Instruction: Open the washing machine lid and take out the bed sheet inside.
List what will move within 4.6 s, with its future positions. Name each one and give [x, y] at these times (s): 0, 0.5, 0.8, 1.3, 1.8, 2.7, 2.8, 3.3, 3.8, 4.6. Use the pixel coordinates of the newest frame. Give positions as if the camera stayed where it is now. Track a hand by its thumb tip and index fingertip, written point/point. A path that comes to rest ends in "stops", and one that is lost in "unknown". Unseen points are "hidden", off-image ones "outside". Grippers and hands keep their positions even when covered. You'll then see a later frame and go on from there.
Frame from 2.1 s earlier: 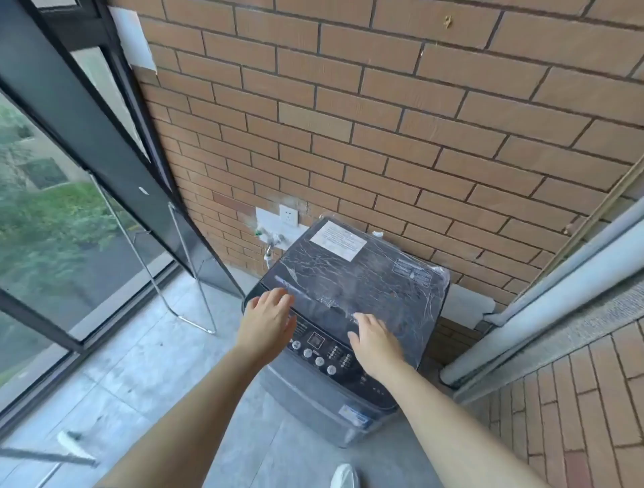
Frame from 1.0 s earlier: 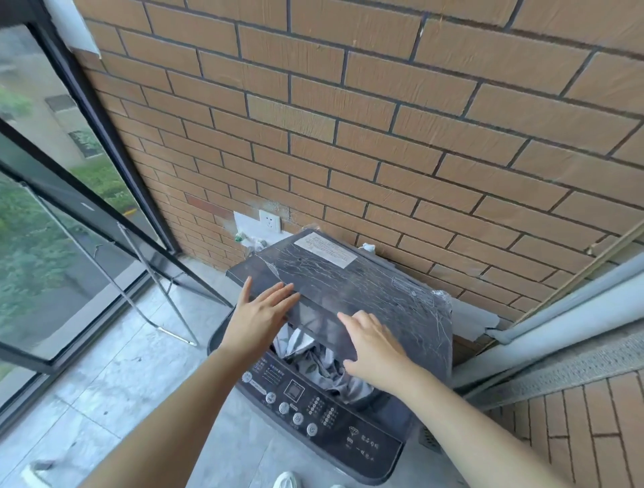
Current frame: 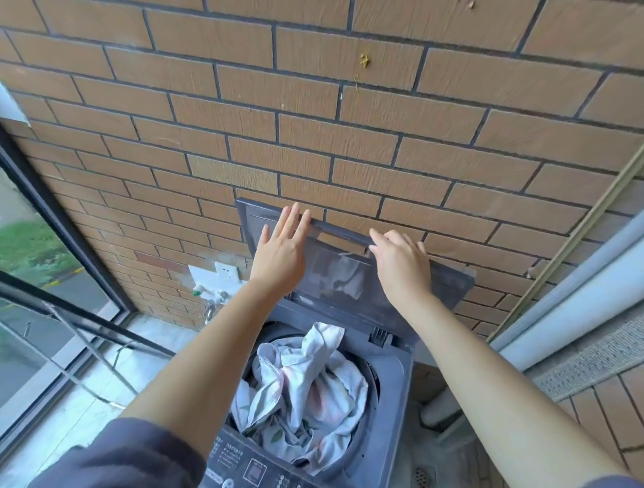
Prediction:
dark translucent washing machine lid: [347, 277] [355, 262] stops
pale floral bed sheet: [302, 397] [302, 397] [302, 397] [302, 397] [302, 397] [297, 389] [295, 392] [295, 392] [291, 391] [271, 375]
left hand: [293, 249]/[303, 207] [309, 230]/[318, 188] [310, 233]/[317, 192] [301, 258]/[309, 221] [283, 370]/[289, 344] [282, 368]/[279, 368] [274, 371]/[271, 368] [265, 393]/[264, 397] [277, 375]/[271, 369] [255, 337]/[259, 341]
right hand: [377, 245]/[376, 232] [385, 231]/[389, 204] [386, 236]/[386, 209] [379, 258]/[371, 230] [337, 375]/[324, 348] [289, 411]/[291, 376] [290, 408]/[288, 380] [299, 404]/[302, 373] [295, 386]/[292, 389] [301, 386]/[317, 335]

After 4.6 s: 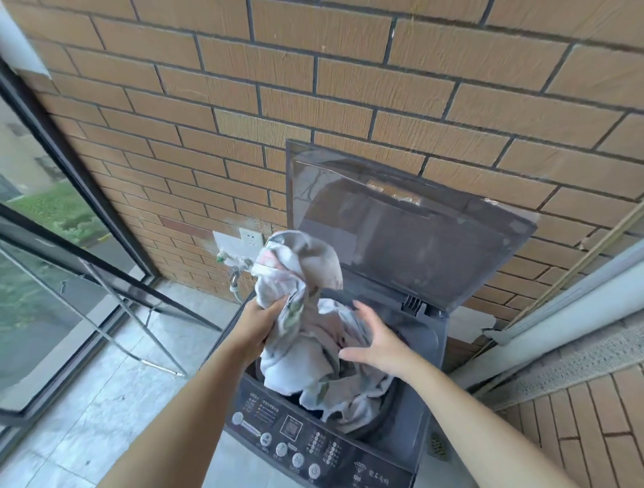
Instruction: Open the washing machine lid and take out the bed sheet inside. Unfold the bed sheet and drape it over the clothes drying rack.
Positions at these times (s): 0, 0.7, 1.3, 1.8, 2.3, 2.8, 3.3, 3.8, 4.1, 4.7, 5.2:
pale floral bed sheet: [307, 337] [305, 350] [324, 336] [328, 324] [337, 312] [349, 320] [303, 331] outside outside hidden hidden
left hand: [288, 299]/[293, 304] [254, 304]/[272, 284] [299, 260]/[299, 260] [292, 233]/[305, 244] [327, 334]/[296, 279] [279, 244]/[292, 240] [220, 202]/[142, 99] outside unknown
right hand: [338, 350]/[351, 301] [338, 329]/[328, 320] [346, 298]/[355, 256] [358, 276]/[357, 270] [329, 203]/[339, 156] [377, 209]/[374, 196] [324, 191]/[315, 187] [13, 310]/outside outside unknown

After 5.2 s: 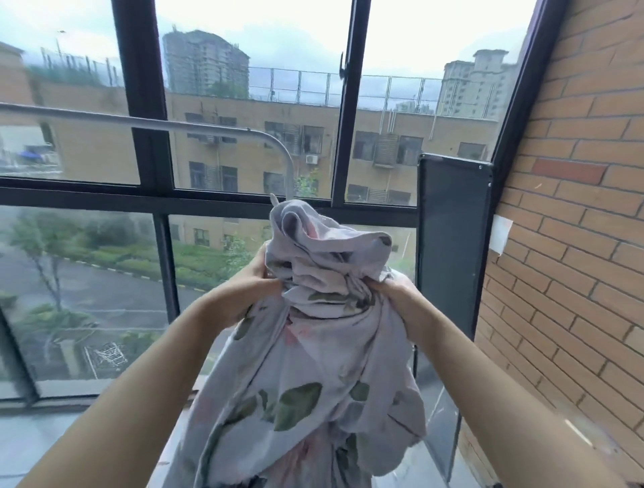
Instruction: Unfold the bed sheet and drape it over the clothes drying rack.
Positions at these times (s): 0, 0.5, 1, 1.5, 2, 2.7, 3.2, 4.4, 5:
pale floral bed sheet: [312, 352] [241, 305] [180, 262] [174, 225] [151, 171] [160, 171] [156, 191] [153, 198] [165, 209]
left hand: [292, 290]/[298, 245] [206, 196]/[192, 171] [151, 163]/[157, 152] [119, 165]/[121, 157] [71, 78]/[66, 61] [113, 99]/[122, 101] [116, 106]/[127, 108] [112, 100]/[115, 98] [148, 120]/[130, 124]
right hand: [354, 279]/[351, 268] [263, 216]/[263, 197] [209, 180]/[214, 165] [209, 132]/[204, 113] [163, 58]/[167, 49] [189, 73]/[214, 88] [207, 115]/[240, 127] [200, 109]/[198, 117] [239, 133]/[253, 131]

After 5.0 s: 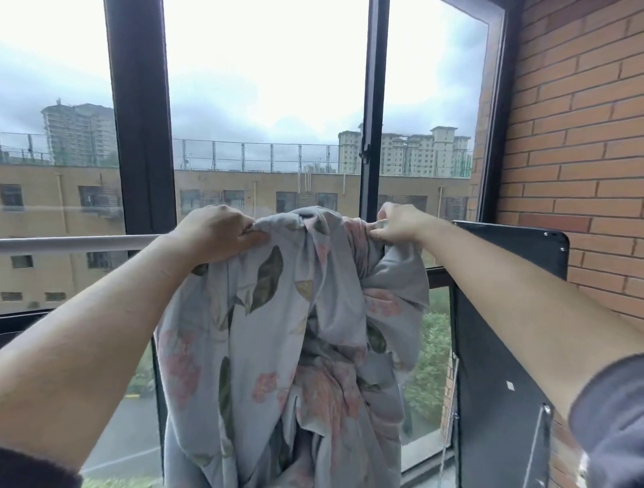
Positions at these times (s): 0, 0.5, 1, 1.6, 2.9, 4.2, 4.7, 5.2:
pale floral bed sheet: [292, 347] [285, 347] [331, 360] [294, 354] [299, 339] [280, 374] [305, 307] [296, 316]
left hand: [268, 232]/[239, 239] [267, 232]/[239, 244] [269, 209]/[249, 228] [259, 210]/[241, 233] [254, 207]/[238, 227] [251, 208]/[236, 223] [252, 206]/[235, 230] [279, 202]/[265, 208]
right hand: [371, 233]/[381, 229] [363, 218]/[369, 219] [445, 230]/[442, 232] [381, 225]/[388, 238] [405, 189]/[402, 204] [340, 269]/[329, 270] [346, 121]/[349, 134] [321, 228]/[321, 235]

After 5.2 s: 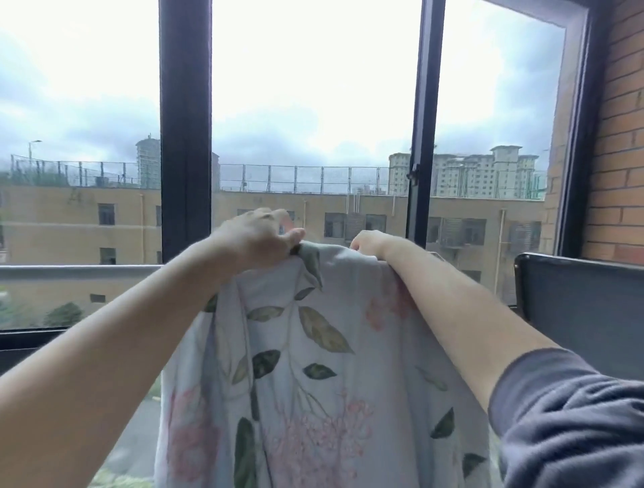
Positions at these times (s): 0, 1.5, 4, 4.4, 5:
pale floral bed sheet: [317, 367] [323, 371] [356, 316] [358, 327] [362, 344]
left hand: [301, 230]/[287, 236] [299, 227]/[294, 216] unknown
right hand: [355, 258]/[355, 267] [359, 245]/[357, 250] [406, 317]/[393, 316] unknown

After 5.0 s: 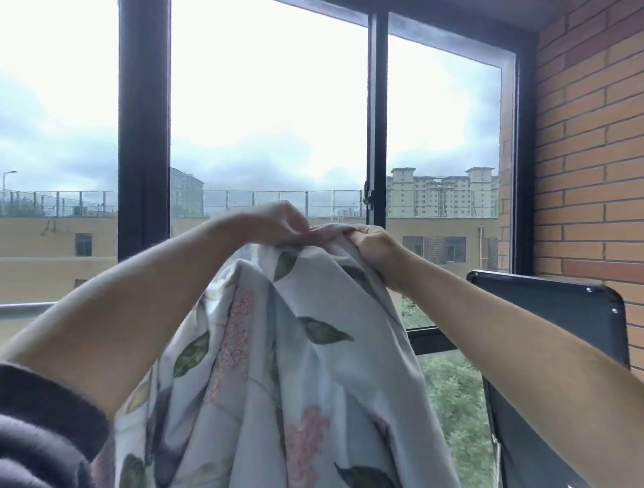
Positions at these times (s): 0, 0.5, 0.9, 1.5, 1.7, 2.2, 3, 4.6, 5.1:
pale floral bed sheet: [287, 367] [302, 350] [259, 384] [242, 403] [209, 409] [173, 423] [254, 392] [296, 369] [280, 363]
left hand: [323, 239]/[304, 250] [265, 216]/[260, 221] [239, 258]/[215, 283] [106, 244]/[109, 261] [16, 234]/[2, 254] outside [331, 268]/[329, 250] unknown
right hand: [343, 230]/[330, 243] [360, 266]/[355, 280] [344, 266]/[348, 275] [325, 292]/[337, 288] [321, 294]/[336, 294] [317, 287]/[319, 296] [345, 256]/[327, 264] [382, 264]/[377, 273] [353, 230]/[359, 246]

